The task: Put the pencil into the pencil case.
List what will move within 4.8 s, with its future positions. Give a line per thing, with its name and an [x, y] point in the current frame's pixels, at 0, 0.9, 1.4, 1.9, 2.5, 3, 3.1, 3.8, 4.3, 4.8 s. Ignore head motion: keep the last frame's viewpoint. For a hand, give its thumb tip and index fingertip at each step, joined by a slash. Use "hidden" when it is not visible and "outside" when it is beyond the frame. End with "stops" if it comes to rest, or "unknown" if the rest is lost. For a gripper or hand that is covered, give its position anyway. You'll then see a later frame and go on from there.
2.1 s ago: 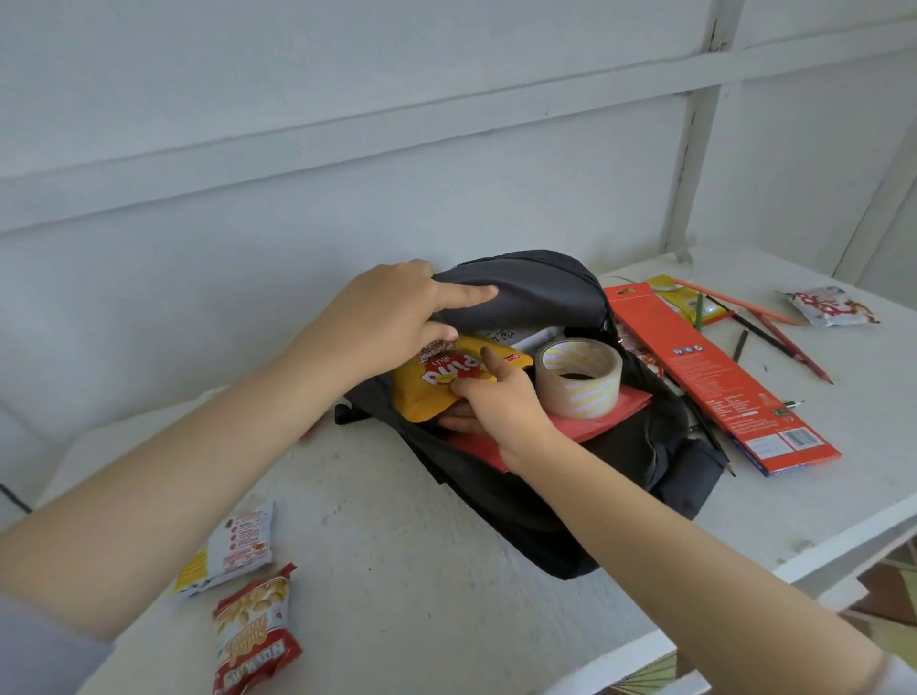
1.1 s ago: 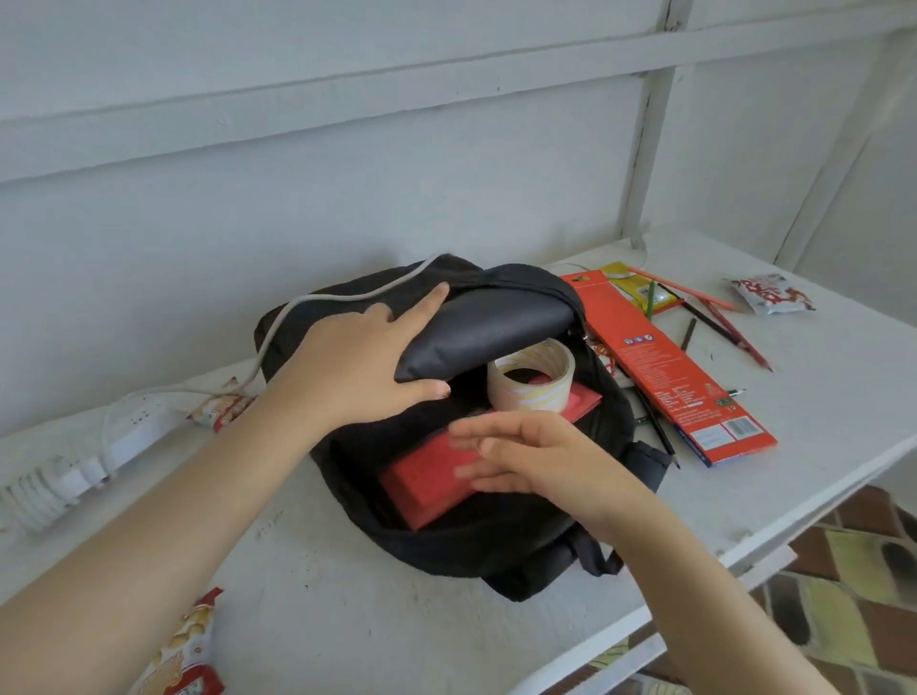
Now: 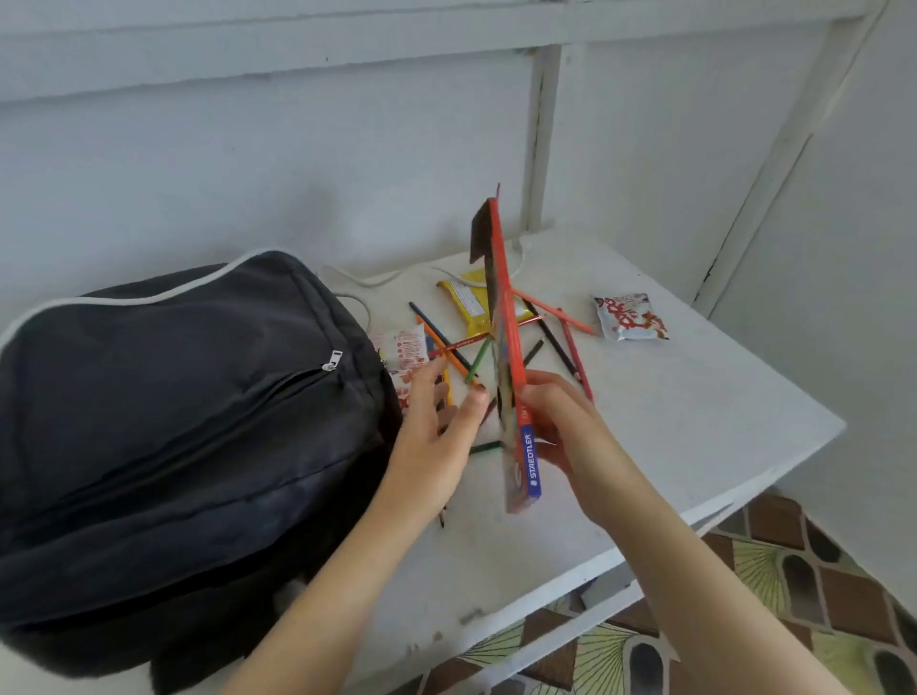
red cardboard pencil case: [509, 358] [615, 470] [596, 452] [590, 463] [590, 463] [590, 463] [590, 463] [599, 471] [585, 465] [583, 465]
dark green pencil: [484, 447] [484, 447] [484, 447] [486, 440] [523, 389] [679, 337] [684, 350] [690, 378] [692, 417] [686, 423]
pink pencil: [576, 355] [576, 355] [576, 355] [576, 355] [637, 323] [744, 398] [737, 404] [759, 401] [759, 401] [749, 436]
left hand: [497, 391]/[466, 352] [603, 564]/[596, 450] [565, 533]/[562, 445] [511, 423]/[518, 411] [524, 375]/[528, 379] [652, 317]/[664, 294] [661, 337]/[670, 307] [672, 376]/[683, 329] [673, 429]/[664, 402] [646, 433]/[651, 417]
right hand: [506, 391]/[497, 385] [755, 387]/[746, 386] [714, 404]/[725, 375] [597, 362]/[611, 365] [662, 312]/[665, 314] [764, 345]/[785, 330] [743, 354]/[762, 340] [702, 413]/[720, 354] [734, 398]/[738, 362] [746, 408]/[709, 394]

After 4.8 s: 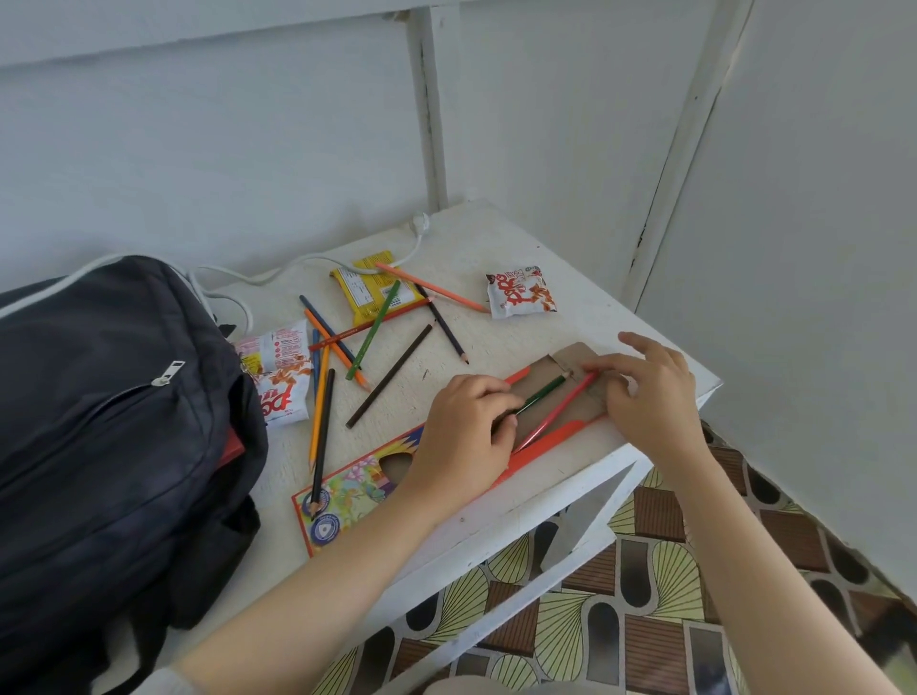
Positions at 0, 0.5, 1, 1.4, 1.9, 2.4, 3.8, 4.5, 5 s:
dark green pencil: [524, 401] [535, 425] [515, 437] [515, 437] [515, 437] [515, 437] hidden hidden hidden
pink pencil: [556, 411] [561, 425] [533, 443] [533, 443] [533, 443] [533, 443] hidden hidden hidden
brown pencil: [390, 375] [390, 375] [390, 375] [392, 369] [448, 275] [529, 319] [519, 419] stops
dark purple pencil: [443, 324] [443, 324] [443, 324] [443, 321] [571, 330] [546, 386] [529, 423] stops
black pencil: [322, 438] [322, 438] [322, 438] [322, 438] [322, 438] [322, 438] [322, 438] [322, 438] [302, 455]
left hand: [514, 412]/[522, 394] [537, 423]/[516, 439] [434, 361]/[432, 347] [385, 373]/[384, 369] [447, 300]/[451, 293] [510, 360]/[512, 352] [500, 417]/[478, 440] [295, 416]/[346, 440] [329, 429]/[346, 424]
right hand: [619, 375]/[585, 364] [609, 409]/[576, 393] [519, 367]/[526, 369] [469, 345]/[474, 350] [633, 266]/[622, 258] [590, 329]/[603, 308] [565, 399]/[560, 389] [371, 444]/[370, 451] [352, 457]/[379, 467]

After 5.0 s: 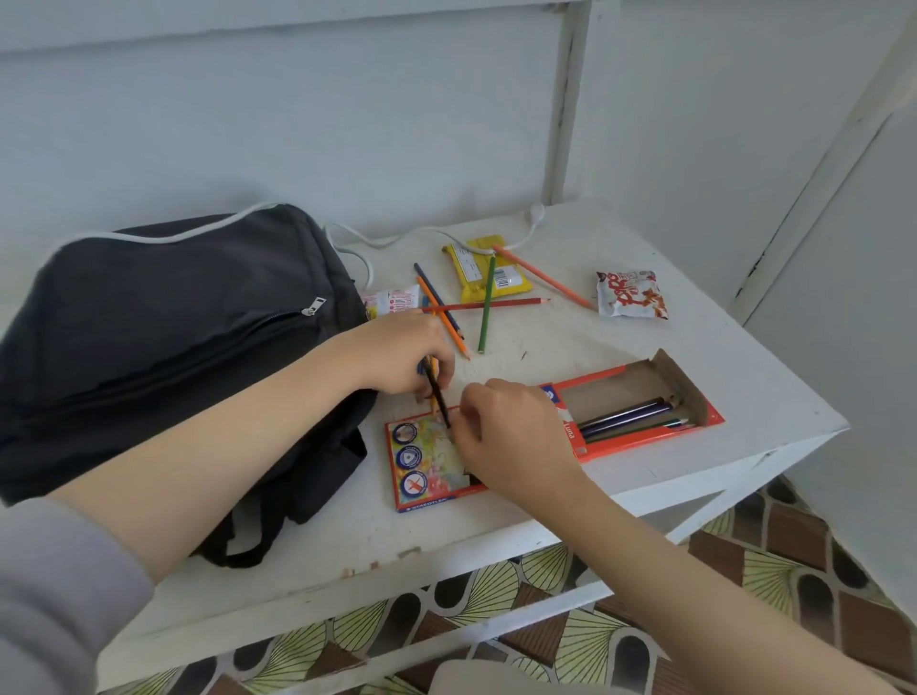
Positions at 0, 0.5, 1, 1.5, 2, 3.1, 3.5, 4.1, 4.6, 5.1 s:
black pencil: [436, 393] [449, 258] [483, 241] [623, 311] [621, 351] [618, 424] [612, 411] stops
yellow-orange pencil: [434, 375] [433, 361] [537, 360] [667, 367] [629, 390] [639, 396] [630, 412] [619, 413] stops
green pencil: [486, 304] [486, 304] [486, 304] [486, 304] [486, 304] [486, 304] [486, 304] [491, 306] [511, 256] [594, 309]
dark red pencil: [484, 304] [484, 304] [484, 304] [484, 304] [484, 304] [484, 304] [484, 304] [526, 298] [536, 287] [677, 310]
left hand: [434, 385]/[449, 384] [446, 273]/[451, 258] [484, 245]/[486, 228] [619, 317]/[627, 302] [619, 362]/[632, 317] [602, 397]/[617, 389] [605, 394]/[594, 404] [469, 297]/[508, 297] [509, 262]/[526, 251] [565, 333]/[619, 308]
right hand: [455, 412]/[477, 428] [418, 383]/[461, 382] [607, 320]/[597, 329] [770, 329]/[752, 321] [689, 340]/[701, 332] [705, 399]/[695, 377] [703, 399]/[669, 385] [558, 299]/[543, 284] [597, 273]/[588, 273] [753, 277]/[745, 273]

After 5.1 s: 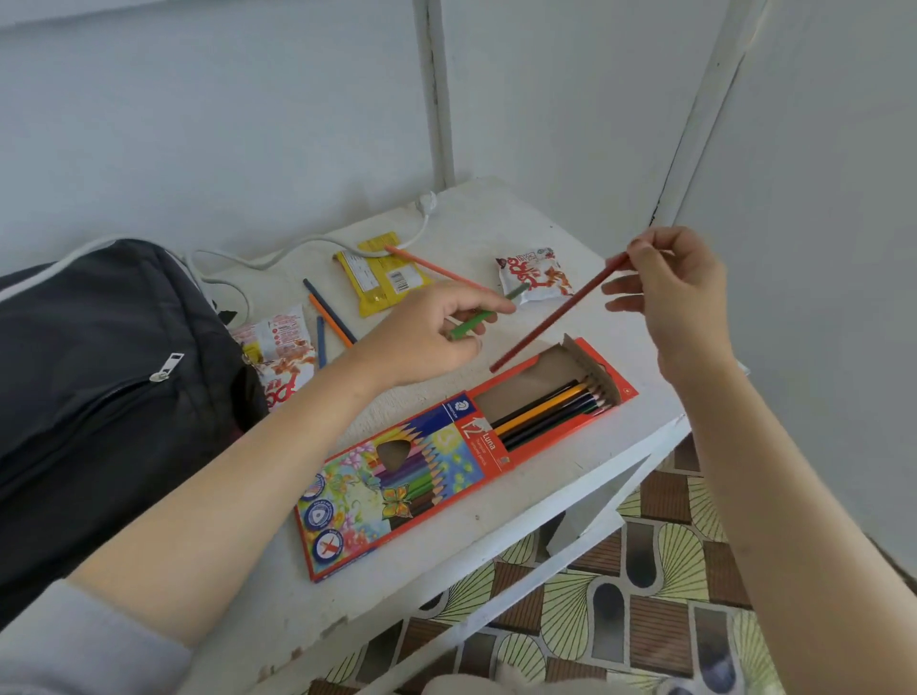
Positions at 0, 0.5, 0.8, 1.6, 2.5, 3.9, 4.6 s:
green pencil: [484, 314] [548, 315] [526, 308] [570, 379] [475, 398] stops
dark red pencil: [559, 312] [570, 365] [554, 371] [548, 407] [548, 407] hidden hidden
salmon pencil: [441, 272] [441, 272] [441, 272] [441, 272] [441, 272] [566, 325] [561, 368]
orange pencil: [332, 324] [332, 324] [332, 324] [332, 324] [332, 324] [392, 328] [522, 330]
left hand: [467, 338]/[516, 303] [503, 347]/[536, 327] [510, 347]/[529, 321] [520, 389]/[529, 376] [440, 353]/[457, 351] [394, 325]/[407, 325] [514, 276]/[523, 242]
right hand: [640, 247]/[631, 246] [643, 285]/[634, 282] [595, 312]/[607, 292] [608, 362]/[620, 331] [553, 342]/[539, 327] [611, 257]/[609, 248] [595, 306]/[611, 285]

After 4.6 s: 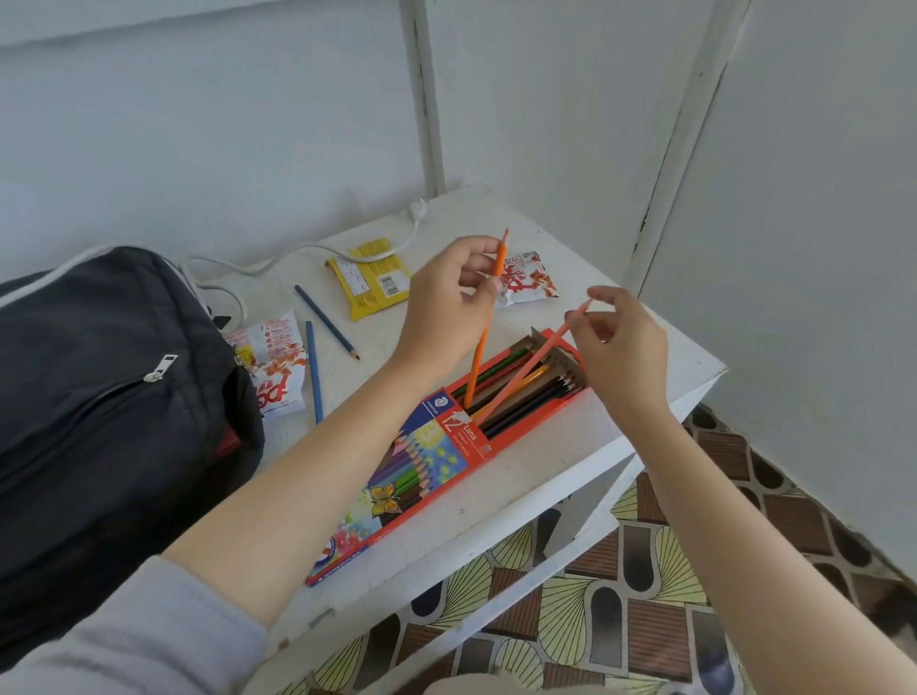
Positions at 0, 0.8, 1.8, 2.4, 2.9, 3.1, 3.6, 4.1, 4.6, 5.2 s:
red cardboard pencil case: [444, 444] [438, 445] [432, 448] [432, 448] [432, 448] [432, 448] [432, 448] [431, 456] stops
salmon pencil: [533, 361] [541, 369] [485, 405] [485, 405] [485, 405] [485, 405] [485, 405] hidden hidden hidden
orange pencil: [486, 321] [521, 359] [468, 394] stops
light blue pencil: [314, 373] [314, 373] [314, 373] [286, 410] [341, 331] [412, 302] [485, 321] [511, 337] [488, 322] [502, 333]
dark blue pencil: [327, 321] [327, 321] [327, 321] [295, 333] [510, 333] [536, 356] [520, 360] [505, 395] [497, 405] [520, 380]
left hand: [493, 277]/[501, 244] [515, 367]/[526, 342] [360, 363]/[393, 365] [332, 404]/[345, 400] [377, 279]/[389, 272] [404, 243]/[409, 236] [501, 321]/[510, 264] [503, 357]/[511, 314] [484, 341]/[492, 297] [489, 355]/[504, 309]
right hand: [573, 306]/[589, 286] [579, 348]/[572, 338] [452, 321]/[448, 323] [375, 324]/[381, 323] [600, 270]/[591, 271] [625, 280]/[622, 282] [583, 290]/[589, 281] [514, 365]/[558, 306] [501, 381]/[554, 333] [520, 354]/[586, 310]

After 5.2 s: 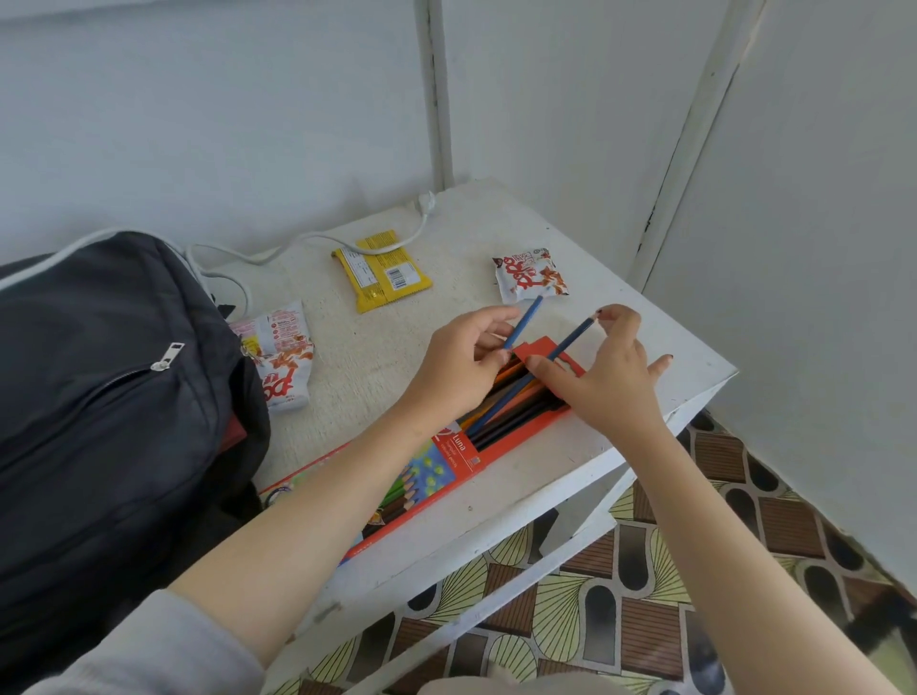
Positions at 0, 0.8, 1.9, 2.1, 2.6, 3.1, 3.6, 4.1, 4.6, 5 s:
light blue pencil: [519, 330] [504, 389] [507, 408] [510, 407] [502, 417] stops
dark blue pencil: [532, 377] [519, 379] [523, 414] [510, 431] stops
left hand: [500, 352]/[516, 305] [490, 401]/[495, 365] [480, 417]/[475, 408] [480, 412]/[474, 404] [485, 429]/[485, 393] [483, 430]/[484, 415] [477, 433]/[474, 404] [488, 438]/[488, 407] [495, 452]/[500, 390] [490, 474]/[501, 387]
right hand: [532, 351]/[598, 308] [536, 372]/[566, 321] [567, 378]/[548, 352] [567, 383]/[548, 348] [566, 391]/[554, 348] [560, 394]/[547, 355] [550, 388]/[539, 352] [550, 392]/[536, 353] [569, 375]/[574, 324] [578, 380]/[540, 369]

